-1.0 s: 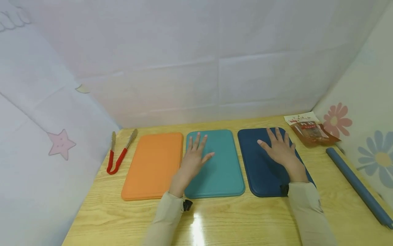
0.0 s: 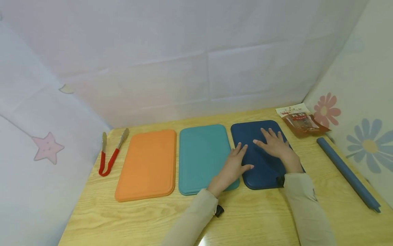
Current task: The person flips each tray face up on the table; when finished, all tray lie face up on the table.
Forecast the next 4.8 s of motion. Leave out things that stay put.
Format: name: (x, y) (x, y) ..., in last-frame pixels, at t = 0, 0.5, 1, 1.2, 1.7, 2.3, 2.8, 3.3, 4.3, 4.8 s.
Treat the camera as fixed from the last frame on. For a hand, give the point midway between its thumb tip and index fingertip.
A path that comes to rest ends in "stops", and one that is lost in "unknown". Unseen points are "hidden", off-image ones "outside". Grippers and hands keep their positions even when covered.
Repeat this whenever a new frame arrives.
left hand: (245, 155) (247, 157) (247, 161) (247, 162) (248, 164) (249, 164) (249, 165) (249, 163) (247, 159) (246, 160)
right hand: (253, 135) (260, 139) (269, 139) (271, 140) (275, 141) (285, 140) (289, 139) (291, 141) (301, 134) (294, 136)

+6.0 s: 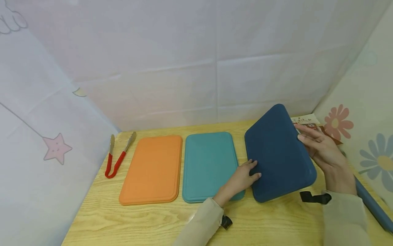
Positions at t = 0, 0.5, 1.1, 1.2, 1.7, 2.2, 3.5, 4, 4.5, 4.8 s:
dark blue tray: (278, 154) (278, 153) (279, 153) (278, 153) (276, 154) (272, 154) (261, 158) (259, 155) (257, 155) (255, 156)
left hand: (255, 167) (266, 169) (280, 175) (281, 175) (282, 173) (278, 172) (245, 155) (237, 150) (230, 148) (227, 147)
right hand: (293, 131) (290, 130) (286, 130) (285, 131) (280, 132) (271, 135) (258, 152) (265, 154) (272, 160) (274, 161)

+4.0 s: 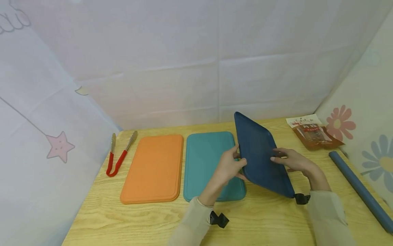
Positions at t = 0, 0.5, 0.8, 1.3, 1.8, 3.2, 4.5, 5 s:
dark blue tray: (260, 155) (258, 155) (257, 156) (258, 156) (267, 158) (282, 160) stops
left hand: (238, 150) (231, 148) (229, 147) (225, 150) (232, 157) (253, 168) (190, 159) (189, 159)
right hand: (266, 154) (273, 160) (276, 161) (278, 157) (289, 157) (302, 154) (226, 158) (227, 153)

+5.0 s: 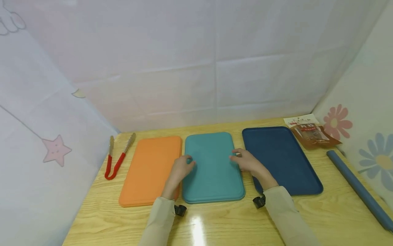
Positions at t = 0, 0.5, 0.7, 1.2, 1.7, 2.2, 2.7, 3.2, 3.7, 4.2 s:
teal tray: (212, 166) (217, 163) (219, 163) (222, 163) (227, 160) (226, 155) (221, 154) (213, 154) (213, 156) (217, 158)
left hand: (188, 160) (192, 159) (194, 160) (200, 171) (216, 185) (219, 186) (218, 181) (201, 169) (183, 161) (181, 156)
right hand: (226, 154) (236, 142) (237, 141) (237, 137) (237, 132) (230, 129) (219, 132) (213, 139) (226, 149) (235, 153)

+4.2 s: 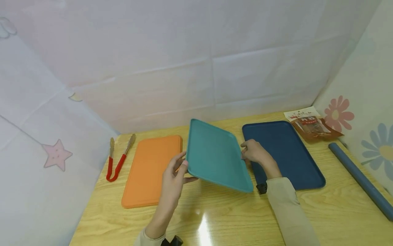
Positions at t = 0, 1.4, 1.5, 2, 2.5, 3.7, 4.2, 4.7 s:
teal tray: (217, 156) (219, 165) stops
left hand: (181, 156) (184, 167) (184, 167) (184, 169) (184, 170) (156, 162) (149, 164) (140, 167)
right hand: (235, 150) (236, 149) (236, 148) (235, 148) (235, 148) (217, 151) (197, 158) (182, 167)

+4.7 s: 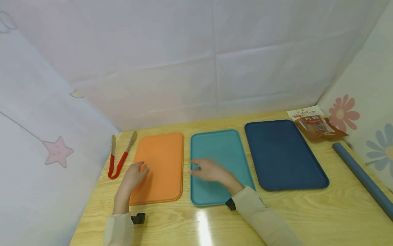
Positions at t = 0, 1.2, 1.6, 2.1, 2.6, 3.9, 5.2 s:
orange tray: (156, 167) (156, 167) (156, 167) (152, 168) (153, 167) (154, 159) (146, 163)
left hand: (142, 165) (134, 171) (134, 171) (132, 171) (132, 171) (138, 196) (128, 192)
right hand: (184, 166) (168, 161) (169, 159) (171, 154) (169, 152) (157, 139) (150, 148)

